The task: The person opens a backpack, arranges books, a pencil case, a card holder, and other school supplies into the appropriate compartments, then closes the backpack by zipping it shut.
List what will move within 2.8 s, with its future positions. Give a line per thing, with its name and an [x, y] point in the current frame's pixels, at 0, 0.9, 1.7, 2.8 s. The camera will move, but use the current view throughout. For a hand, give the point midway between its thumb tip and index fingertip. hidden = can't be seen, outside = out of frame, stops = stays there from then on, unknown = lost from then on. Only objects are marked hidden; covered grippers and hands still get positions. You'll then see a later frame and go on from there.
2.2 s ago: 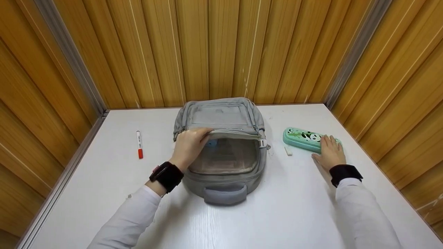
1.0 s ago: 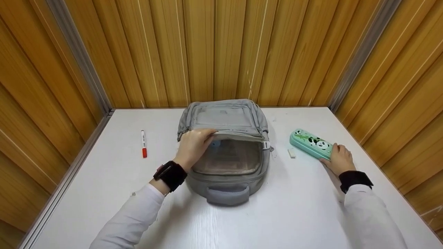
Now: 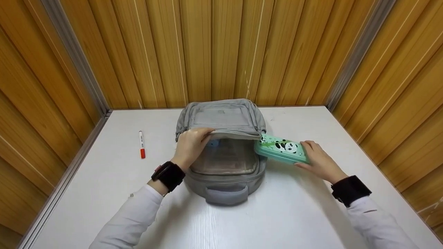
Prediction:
green panda pencil case: [282, 149] [254, 147] [248, 150] hidden
right hand: [301, 156] [269, 155] [260, 152] unknown

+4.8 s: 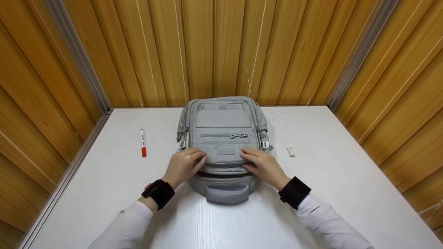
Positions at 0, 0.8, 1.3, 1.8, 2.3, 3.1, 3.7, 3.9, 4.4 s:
left hand: [210, 159] [189, 135] [188, 135] [185, 136] [185, 142] [185, 158] [188, 170] [189, 173] [195, 177]

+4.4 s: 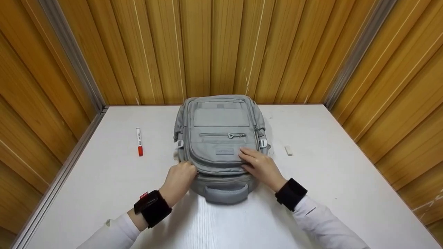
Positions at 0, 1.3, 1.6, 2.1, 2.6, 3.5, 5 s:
left hand: [193, 176] [228, 181] [230, 181] [231, 170] [224, 164] stops
right hand: [245, 163] [244, 163] [244, 163] [245, 163] [244, 163] [232, 175] [255, 176]

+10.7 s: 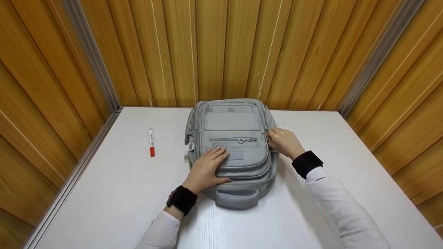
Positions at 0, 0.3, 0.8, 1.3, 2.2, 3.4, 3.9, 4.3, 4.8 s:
right hand: [275, 140] [277, 147] [280, 160] [276, 170] [253, 178] [248, 166] stops

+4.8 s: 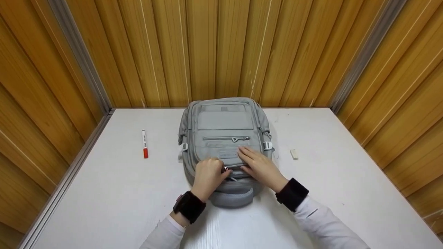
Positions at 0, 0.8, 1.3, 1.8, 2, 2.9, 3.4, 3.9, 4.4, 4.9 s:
left hand: [229, 174] [219, 172] [203, 168] [194, 158] [192, 151] [191, 137] [189, 141] [160, 150] [149, 158] [146, 154]

